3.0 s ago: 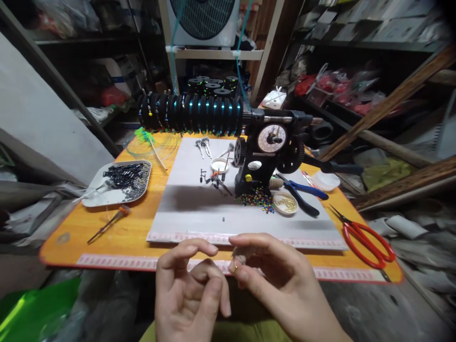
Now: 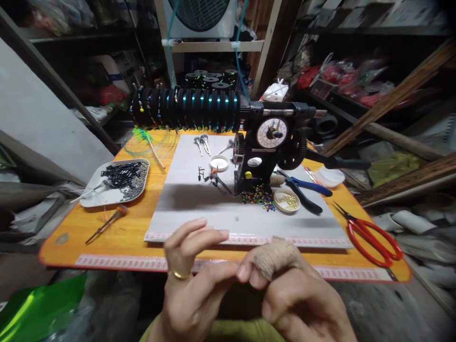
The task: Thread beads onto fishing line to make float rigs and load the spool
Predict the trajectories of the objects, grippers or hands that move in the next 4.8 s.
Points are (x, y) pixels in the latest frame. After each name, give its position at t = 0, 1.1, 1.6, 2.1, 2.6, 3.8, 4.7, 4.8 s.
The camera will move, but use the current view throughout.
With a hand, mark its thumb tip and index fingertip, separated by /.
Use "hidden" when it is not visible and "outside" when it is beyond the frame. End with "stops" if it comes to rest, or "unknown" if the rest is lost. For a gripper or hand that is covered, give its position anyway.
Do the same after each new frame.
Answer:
fishing line rig with black float holder: (238, 273) (246, 265) (252, 241) (250, 228) (284, 225) (260, 215) (253, 209) (259, 207)
left hand: (227, 266)/(242, 272) (239, 266)/(222, 244) (245, 247)/(262, 261) (230, 234)/(229, 226) (253, 228)/(285, 215) (240, 216)/(254, 220) (238, 212)/(245, 213) (243, 216)/(255, 214)
right hand: (273, 309)/(267, 326) (253, 260)/(258, 258) (259, 241)/(260, 240) (270, 244)/(273, 240) (291, 235)/(308, 234) (303, 249)/(263, 231) (293, 228)/(276, 236) (303, 235)/(271, 236)

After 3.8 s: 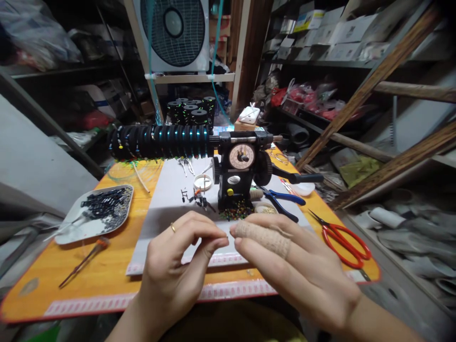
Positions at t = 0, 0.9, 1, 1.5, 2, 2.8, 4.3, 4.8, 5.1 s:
fishing line rig with black float holder: (231, 237) (227, 231) (231, 229) (234, 233) (219, 227) (218, 228) (216, 235) (217, 244) (206, 234)
left hand: (216, 239)/(226, 243) (215, 234)/(220, 236) (220, 238)/(227, 236) (224, 239)/(231, 239) (213, 226)/(217, 232) (206, 234)/(218, 235) (205, 244)/(212, 242) (213, 248)/(215, 252) (203, 242)/(205, 244)
right hand: (263, 267)/(232, 253) (259, 247)/(247, 255) (262, 254)/(240, 256) (249, 251)/(244, 258) (228, 232)/(221, 231) (228, 234)/(219, 240) (225, 239)/(224, 247) (219, 247)/(223, 261) (213, 189)/(205, 171)

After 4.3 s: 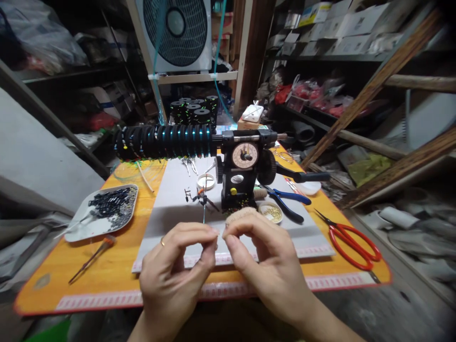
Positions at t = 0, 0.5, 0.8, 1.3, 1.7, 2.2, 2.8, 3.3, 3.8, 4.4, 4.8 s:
fishing line rig with black float holder: (219, 235) (221, 244) (209, 233) (222, 247) (215, 255) (222, 259) (224, 254) (218, 258) (204, 256) (208, 254) (210, 255)
left hand: (208, 243)/(215, 241) (216, 247)/(218, 251) (207, 241)/(208, 243) (220, 250)/(219, 255) (210, 253)/(207, 256) (214, 260)/(204, 267) (206, 265)/(216, 251) (204, 255)/(207, 256) (190, 254)/(194, 258) stops
right hand: (228, 238)/(228, 246) (222, 246)/(227, 260) (216, 188)/(208, 171) (165, 123)/(178, 137) (206, 195)/(182, 186) (236, 259)/(221, 257) (235, 256)/(232, 260) (232, 255)/(228, 262) (217, 252)/(213, 261) (225, 254)/(221, 262) (227, 256)/(224, 261)

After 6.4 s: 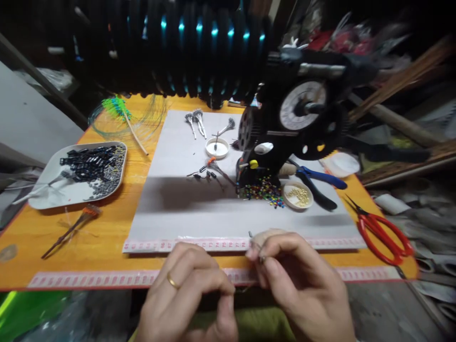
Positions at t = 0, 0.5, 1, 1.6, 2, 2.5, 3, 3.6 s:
red-handled scissors: (378, 231) (378, 231) (378, 231) (378, 231) (378, 231) (378, 231) (374, 228) outside
fishing line rig with black float holder: (246, 280) (295, 292) (285, 308) (261, 281) (250, 260) (262, 308) (258, 305) (250, 324)
left hand: (212, 280)/(228, 295) (294, 269)/(307, 286) (275, 285)/(297, 288) (260, 252)/(266, 272) (259, 246)/(266, 262) (269, 301)/(265, 312) (270, 306)/(266, 300) (246, 305)/(273, 339)
right hand: (261, 256)/(263, 261) (304, 313)/(284, 311) (303, 335)/(281, 332) outside outside outside (392, 234)/(380, 219) outside

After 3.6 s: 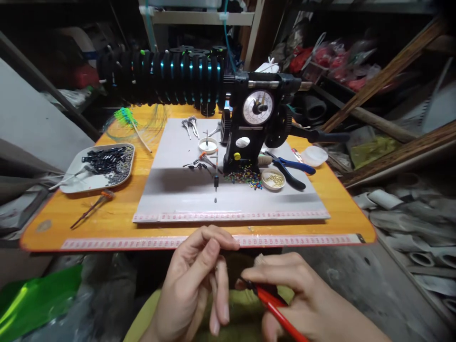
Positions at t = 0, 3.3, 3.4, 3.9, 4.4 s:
red-handled scissors: (274, 307) (336, 204) stops
row of black spools on a spindle: (162, 78) (166, 89) (163, 87) (165, 92) (162, 92)
fishing line rig with black float holder: (219, 245) (223, 184) (208, 164) (202, 122) hidden
left hand: (219, 237)/(233, 250) (221, 199)/(227, 189) (208, 172)/(212, 164) (208, 117)/(208, 113) (186, 142)/(201, 147)
right hand: (248, 334)/(238, 298) (153, 45)/(186, 72) (145, 24)/(182, 68) (156, 57)/(161, 69) (147, 45)/(181, 78)

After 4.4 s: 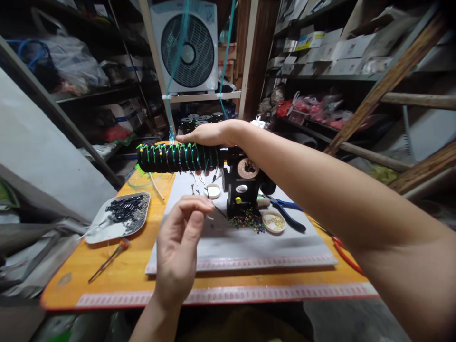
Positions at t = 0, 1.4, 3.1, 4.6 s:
second fishing line rig with black float holder: (204, 209) (185, 243) (207, 260) (206, 310)
small metal swivel: hidden hidden (118, 223) (198, 318)
left hand: (198, 211)/(209, 214) (178, 260)/(191, 262) (119, 219)/(119, 222) (202, 305)/(194, 296)
right hand: (172, 137)/(192, 149) (234, 240)/(214, 225) (209, 285)/(197, 291) (215, 332)/outside

